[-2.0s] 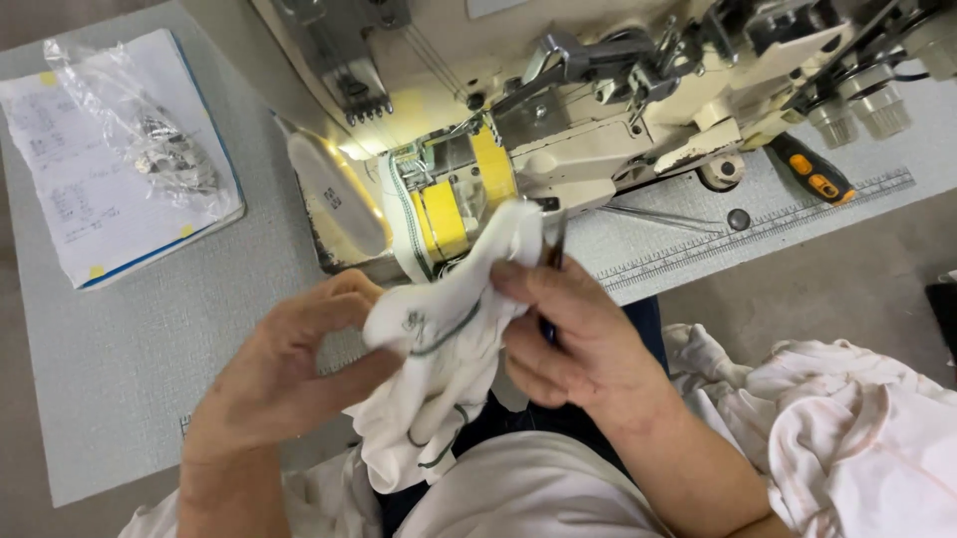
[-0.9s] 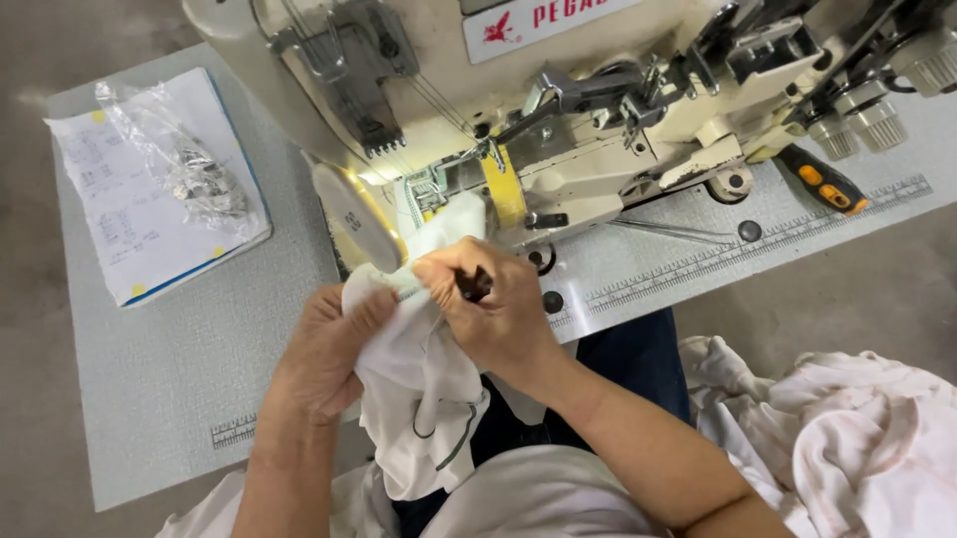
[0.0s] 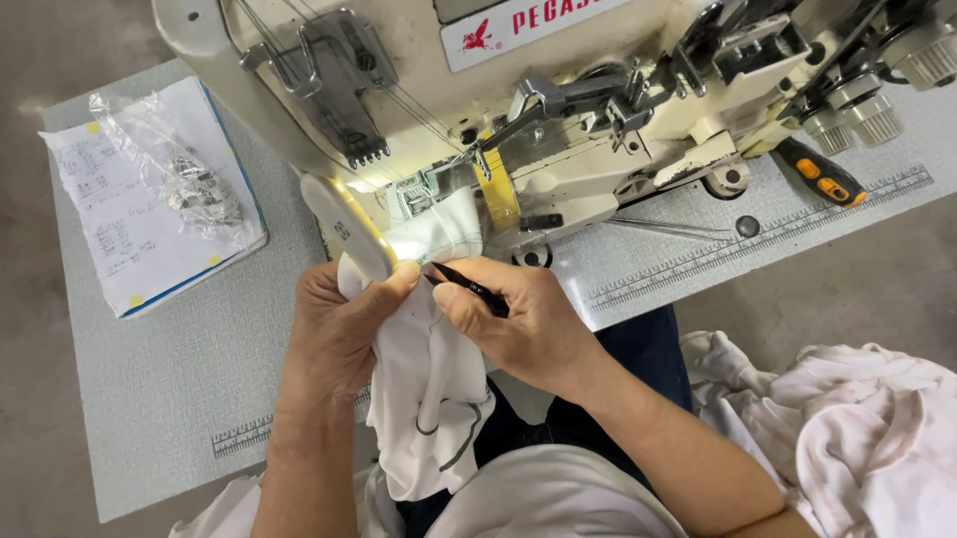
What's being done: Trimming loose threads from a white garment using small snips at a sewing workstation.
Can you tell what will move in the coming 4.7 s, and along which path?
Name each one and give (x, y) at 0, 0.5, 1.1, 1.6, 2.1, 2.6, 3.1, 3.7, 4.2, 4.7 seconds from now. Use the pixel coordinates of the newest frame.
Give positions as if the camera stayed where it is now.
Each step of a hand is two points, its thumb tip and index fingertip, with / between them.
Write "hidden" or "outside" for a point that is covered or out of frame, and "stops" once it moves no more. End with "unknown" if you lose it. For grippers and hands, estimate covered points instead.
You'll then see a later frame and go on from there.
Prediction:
small black thread snips: (467, 288) (466, 272) (474, 274) (486, 282) (477, 283) (478, 289) (502, 269) (481, 287) (484, 289) (473, 287)
white garment with green seams: (426, 359) (428, 359) (433, 356) (433, 355) (435, 357) (438, 357) (439, 357) stops
left hand: (419, 272)/(408, 287) (405, 267)/(405, 286) (411, 271)/(411, 294) (415, 270)/(415, 288) (415, 267)/(415, 282) (421, 279)/(420, 297) (421, 276)/(424, 298) (443, 276)/(442, 307) (402, 273)/(409, 286) (414, 275)/(422, 299)
right hand: (442, 289)/(431, 294) (444, 275)/(447, 291) (448, 282)/(459, 312) (465, 281)/(443, 290) (451, 277)/(446, 288) (452, 281)/(458, 293) (474, 269)/(475, 278) (474, 273)/(484, 279) (457, 295)/(453, 300) (453, 287)/(452, 303)

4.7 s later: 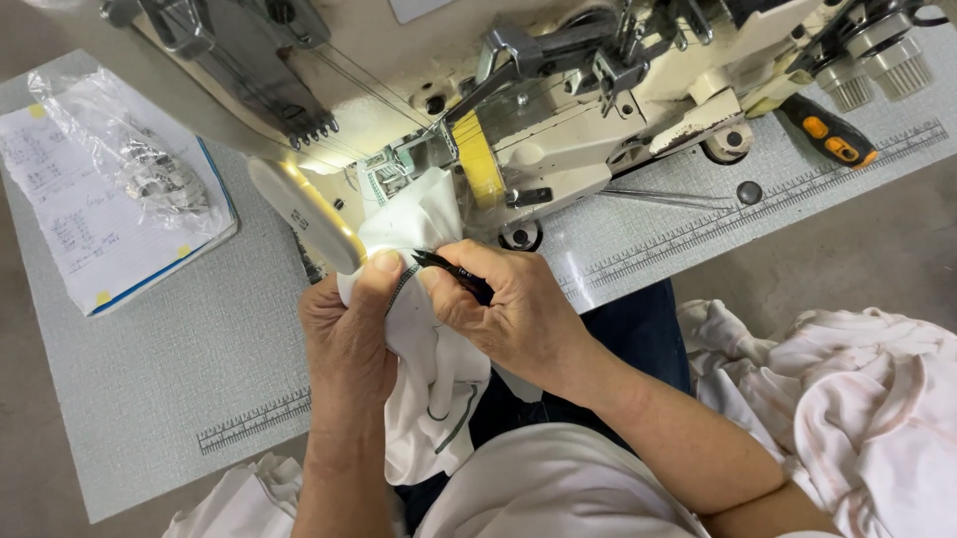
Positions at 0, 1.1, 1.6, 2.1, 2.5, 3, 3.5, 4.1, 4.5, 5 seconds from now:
small black thread snips: (455, 273) (487, 216) (439, 276) (438, 273) (434, 274) (434, 276) (441, 276) (487, 249) (432, 291) (437, 293)
white garment with green seams: (429, 344) (409, 349) (408, 362) (407, 364) (408, 361) (409, 362) (409, 364) (414, 360) (416, 367) (405, 367)
left hand: (391, 262)/(401, 287) (373, 266)/(367, 274) (382, 255)/(372, 272) (385, 255)/(375, 274) (385, 261)/(373, 283) (396, 270)/(375, 296) (404, 270)/(382, 289) (401, 269)/(387, 284) (398, 279)/(384, 316) (375, 263)/(371, 265)
right hand: (432, 275)/(433, 291) (460, 222)/(455, 222) (408, 272)/(406, 268) (412, 269)/(406, 271) (410, 269)/(409, 265) (412, 269)/(425, 290) (416, 276)/(431, 302) (456, 245)/(454, 251) (423, 268)/(424, 269) (403, 311)/(399, 293)

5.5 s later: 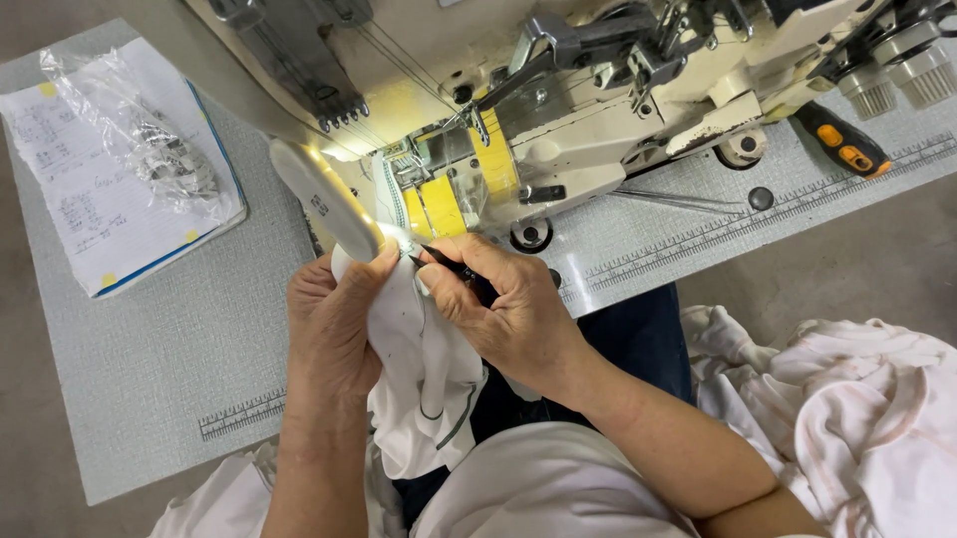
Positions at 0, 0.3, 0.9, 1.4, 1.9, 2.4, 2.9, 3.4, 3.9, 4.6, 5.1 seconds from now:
small black thread snips: (456, 271) (457, 270) (457, 280) (459, 278) (462, 275) (464, 277) (490, 276) (449, 289) (462, 283) (525, 268) (452, 243)
white garment with green seams: (420, 359) (420, 359) (422, 358) (422, 360) (430, 358) (432, 359) (431, 356) (431, 367) (426, 365) (422, 364) (385, 339)
left hand: (392, 249)/(390, 254) (393, 252)/(388, 258) (388, 254)/(385, 264) (390, 254)/(387, 266) (411, 262)/(412, 274) (409, 254)/(407, 269) (406, 251)/(405, 275) (416, 272)/(411, 301) (382, 257)/(390, 285) (405, 302)/(428, 317) (510, 383)/(397, 298)
right hand: (424, 280)/(424, 269) (425, 278)/(424, 273) (421, 288)/(423, 283) (428, 279)/(424, 271) (436, 274)/(438, 299) (436, 270)/(438, 294) (455, 261)/(456, 283) (431, 270)/(451, 276) (422, 301)/(418, 301) (473, 293)/(468, 237) (400, 255)/(455, 283)

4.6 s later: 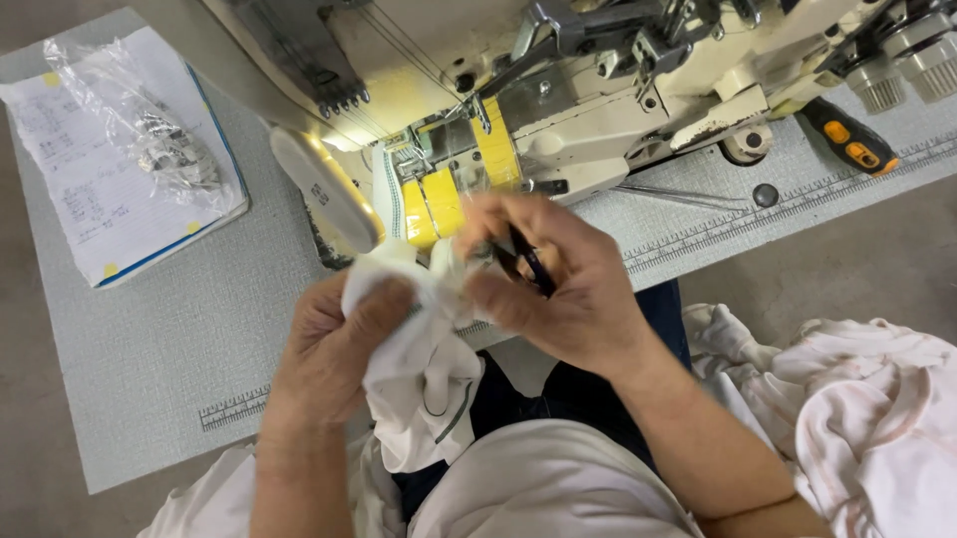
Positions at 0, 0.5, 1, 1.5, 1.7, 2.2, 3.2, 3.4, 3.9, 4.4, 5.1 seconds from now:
small black thread snips: (522, 259) (449, 233) (490, 272) (460, 318) (450, 309) (599, 228) (441, 290) (439, 288) (476, 279) (547, 301) (454, 286)
white garment with green seams: (419, 356) (381, 330) (401, 361) (416, 354) (416, 359) (426, 348) (416, 351) (416, 351) (421, 349) (228, 452) hidden
white fabric scrap with green stitching: hidden hidden hidden hidden hidden hidden hidden hidden hidden (429, 293) (409, 322)
left hand: (402, 293)/(425, 308) (508, 376)/(394, 290) (359, 299)/(378, 283) (371, 266)/(399, 284) (384, 284)/(408, 301) (347, 266)/(348, 290) (343, 269)/(353, 270) (346, 268)/(354, 269) (365, 266)/(376, 256) (218, 457)/(211, 420) (383, 247)/(404, 248)
right hand: (470, 284)/(464, 227) (397, 245)/(452, 274) (433, 303)/(437, 321) (422, 286)/(412, 265) (428, 271)/(418, 271) (528, 228)/(525, 214) (412, 291)/(407, 294) (413, 291)/(411, 293) (451, 272)/(453, 294) (486, 324)/(487, 337) (432, 261)/(420, 256)

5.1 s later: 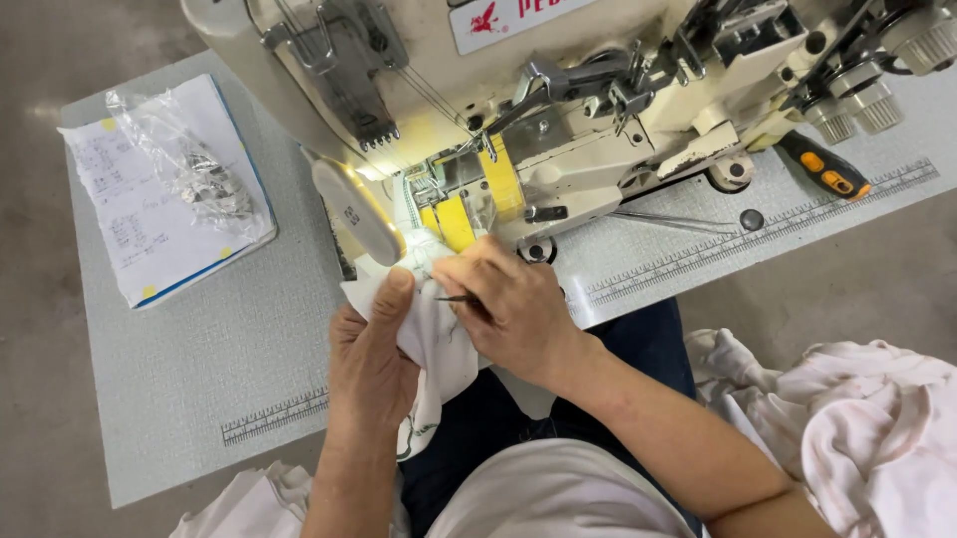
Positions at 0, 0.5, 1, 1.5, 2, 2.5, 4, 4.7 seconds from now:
small black thread snips: (467, 300) (673, 204) (538, 275) (570, 306) (496, 291) (522, 278) (476, 312) (543, 283)
left hand: (405, 267)/(422, 268) (378, 258)/(396, 262) (381, 283)/(393, 303) (359, 277)/(402, 271) (419, 283)/(426, 276) (402, 280)/(393, 269) (406, 292)/(395, 280) (416, 294)/(400, 283)
right hand: (448, 278)/(437, 274) (626, 182)/(611, 191) (503, 257)/(490, 256) (496, 296)/(515, 254) (447, 269)/(473, 304) (494, 270)/(478, 270) (448, 305)/(442, 316) (505, 280)/(501, 297)

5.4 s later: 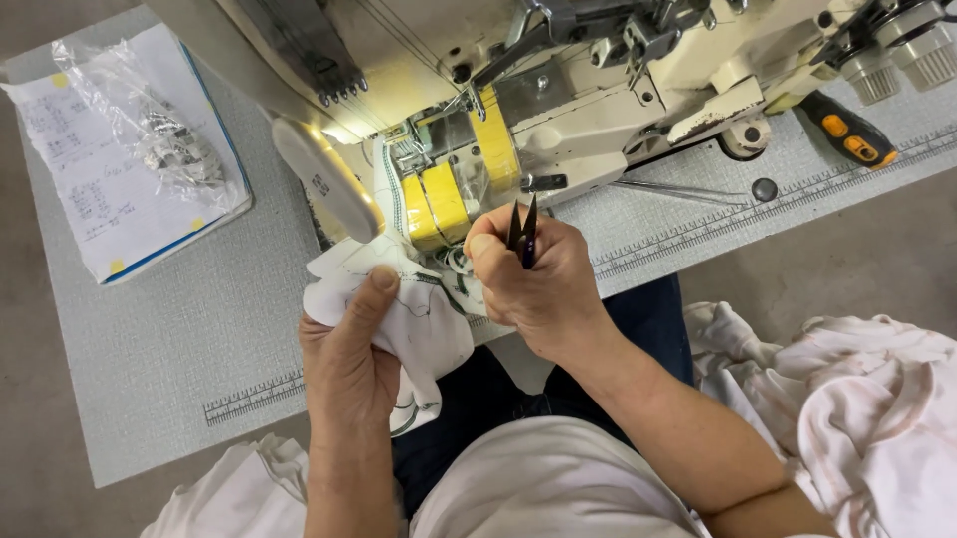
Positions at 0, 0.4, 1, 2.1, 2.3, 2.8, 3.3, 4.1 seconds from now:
small black thread snips: (522, 239) (464, 292) (480, 278) (461, 303) (460, 300) (460, 293) (485, 271) (496, 256)
white fabric scrap with green stitching: (407, 311) (399, 308) (403, 309) (392, 307) (391, 308) (393, 308) (382, 309) (380, 310)
left hand: (392, 276)/(376, 260) (385, 263)/(370, 256) (397, 271)/(380, 262) (378, 267)/(364, 262) (377, 267)/(363, 259) (380, 270)/(366, 260) (413, 288)/(376, 264) (389, 291)/(361, 267)
right hand: (474, 249)/(477, 263) (437, 293)/(431, 298) (445, 267)/(441, 273) (440, 300)/(427, 302) (441, 299)/(425, 302) (442, 288)/(430, 299) (461, 267)/(467, 298) (452, 250)/(460, 289)

